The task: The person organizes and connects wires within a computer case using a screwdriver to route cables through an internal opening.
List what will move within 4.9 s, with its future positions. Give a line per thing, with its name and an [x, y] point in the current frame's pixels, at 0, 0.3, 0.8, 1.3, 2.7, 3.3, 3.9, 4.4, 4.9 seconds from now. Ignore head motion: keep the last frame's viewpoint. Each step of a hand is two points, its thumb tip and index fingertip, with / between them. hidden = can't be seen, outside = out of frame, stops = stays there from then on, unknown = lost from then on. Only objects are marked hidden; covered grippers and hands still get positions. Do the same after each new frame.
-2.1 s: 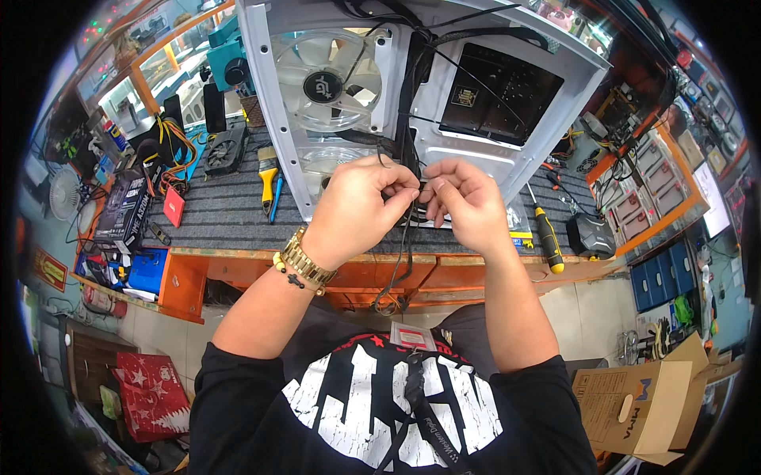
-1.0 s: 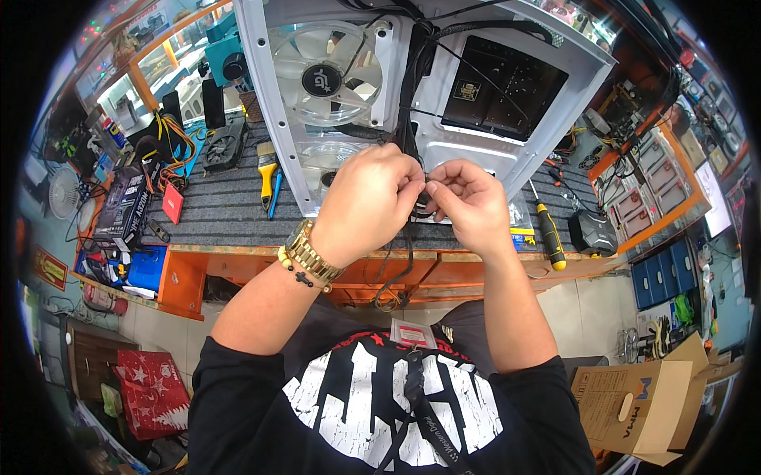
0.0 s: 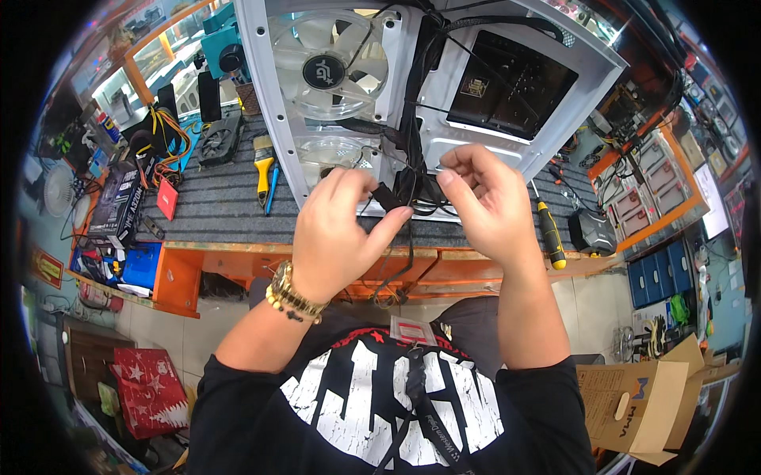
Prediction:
black zip tie: [433, 170] [415, 167] [421, 160] hidden [422, 161] [438, 168] stops
left hand: [398, 208]/[375, 194] [411, 230]/[379, 207] [412, 196]/[390, 182] [411, 199]/[387, 176] [399, 190]/[386, 170] [404, 198]/[390, 166] [398, 196]/[387, 181] [381, 186]/[371, 177] [379, 188]/[375, 183]
right hand: [449, 175]/[450, 170] [419, 177]/[437, 176] [419, 170]/[430, 159] [402, 152]/[430, 160] [429, 165]/[435, 160] [419, 203]/[430, 200] [408, 213]/[408, 208] [411, 231]/[414, 214] [427, 244]/[434, 224]

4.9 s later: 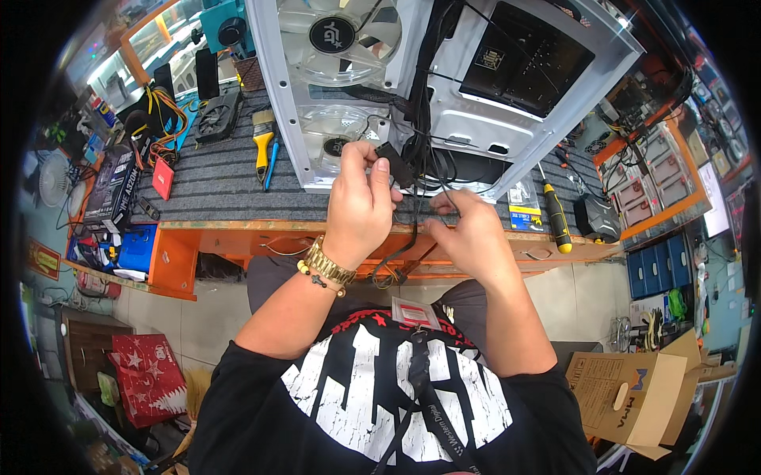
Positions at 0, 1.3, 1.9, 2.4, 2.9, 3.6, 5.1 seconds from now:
left hand: [384, 162]/[380, 157] [387, 164]/[379, 157] [393, 181]/[381, 159] [378, 179]/[381, 173] [372, 166]/[385, 156] [398, 161]/[404, 144] [403, 178]/[401, 157]
right hand: [433, 221]/[440, 201] [416, 208]/[414, 219] [411, 222]/[385, 212] [416, 213]/[405, 213] [422, 202]/[414, 187] [414, 188]/[423, 166] [440, 145]/[435, 156]

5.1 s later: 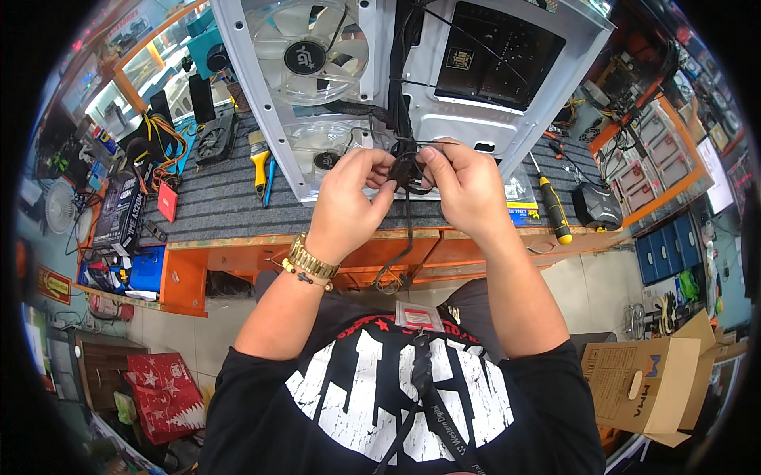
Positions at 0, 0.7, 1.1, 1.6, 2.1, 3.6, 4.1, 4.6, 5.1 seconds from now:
black cable bundle with connectors: [404, 170] [404, 169] [398, 166] [396, 160] [395, 153] [408, 172] [401, 156] [411, 172] [414, 168]
left hand: [393, 185]/[389, 165] [390, 189]/[379, 167] [384, 179]/[374, 160] [390, 167]/[372, 155] [385, 162]/[376, 147] [402, 166]/[388, 166] [410, 168]/[391, 171] [406, 165]/[386, 168] [404, 163]/[384, 167]
right hand: [425, 150]/[422, 161] [433, 151]/[431, 143] [423, 179]/[428, 169] [402, 181]/[417, 178] [398, 177]/[418, 176] [406, 203]/[419, 190] [397, 194]/[411, 191] [432, 214]/[431, 203] [435, 176]/[437, 166]

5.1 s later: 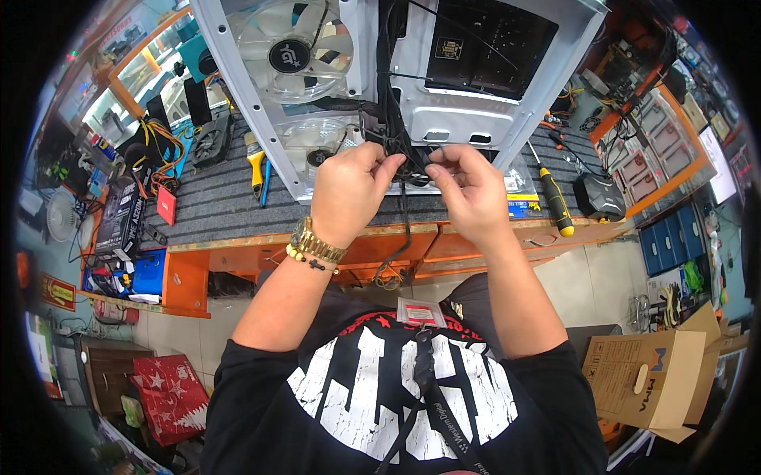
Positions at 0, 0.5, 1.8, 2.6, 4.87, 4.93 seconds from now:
black cable bundle with connectors: [409, 163] [404, 156] [392, 148] [403, 148] [402, 142] [401, 140]
left hand: [399, 158]/[379, 162] [396, 159]/[380, 163] [390, 169]/[380, 160] [405, 160]/[383, 165] [409, 155]/[384, 131] [410, 154]/[383, 129]
right hand: [431, 169]/[432, 159] [414, 154]/[418, 135] [398, 151]/[409, 152] [414, 149]/[417, 146] [426, 134]/[425, 137] [421, 136]/[423, 139]

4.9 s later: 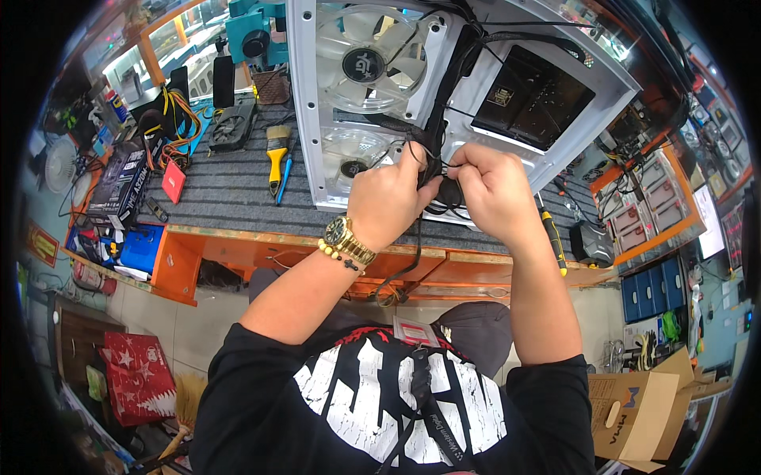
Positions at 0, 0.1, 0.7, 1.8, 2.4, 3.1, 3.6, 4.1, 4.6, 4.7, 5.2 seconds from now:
black cable bundle with connectors: [433, 169] [432, 167] [432, 164] [434, 165] [414, 176] [415, 175] [415, 179] stops
black zip tie: hidden hidden hidden hidden hidden hidden hidden [557, 190] [592, 226] [575, 223] [501, 185]
left hand: [433, 182]/[416, 155] [435, 181]/[416, 153] [434, 179]/[418, 159] [433, 164]/[407, 147] [422, 194]/[387, 192] [411, 189]/[400, 184] [417, 197]/[405, 198] [413, 212]/[405, 201] [415, 211]/[413, 198] [413, 213]/[412, 202] [409, 206]/[409, 190]
right hand: [459, 167]/[456, 169] [454, 168]/[454, 170] [450, 152]/[457, 159] [452, 168]/[451, 170] [469, 213]/[486, 205] [520, 197]/[517, 190] [522, 192]/[523, 191] [565, 185]/[565, 187] [608, 227]/[609, 226] [582, 225]/[582, 221] [524, 188]/[516, 187]

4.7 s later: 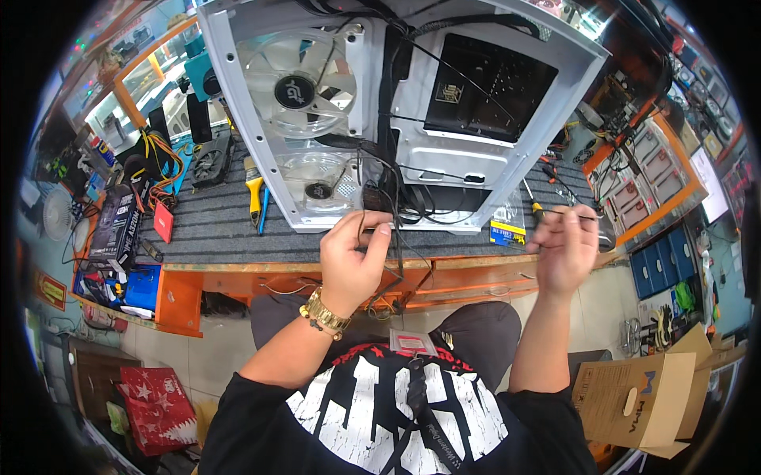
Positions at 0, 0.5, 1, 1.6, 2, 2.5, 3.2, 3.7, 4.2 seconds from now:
black zip tie: [562, 214] [478, 185] [462, 187] [464, 210] [465, 179] [456, 181] [470, 183] [472, 187] [474, 187]
left hand: [388, 228]/[387, 216] [382, 221]/[382, 204] [377, 225]/[381, 207] [396, 232]/[375, 186] [410, 229]/[386, 187] [420, 236]/[393, 186] [422, 240]/[392, 188] [423, 242]/[391, 187] [426, 245]/[394, 190]
right hand: [571, 215]/[570, 210] [503, 185]/[494, 185] [502, 201]/[493, 190] [503, 205]/[489, 196] [501, 190]/[490, 178] [488, 191]/[477, 180] [504, 199]/[492, 185] [498, 201]/[489, 185] [498, 194]/[488, 182]

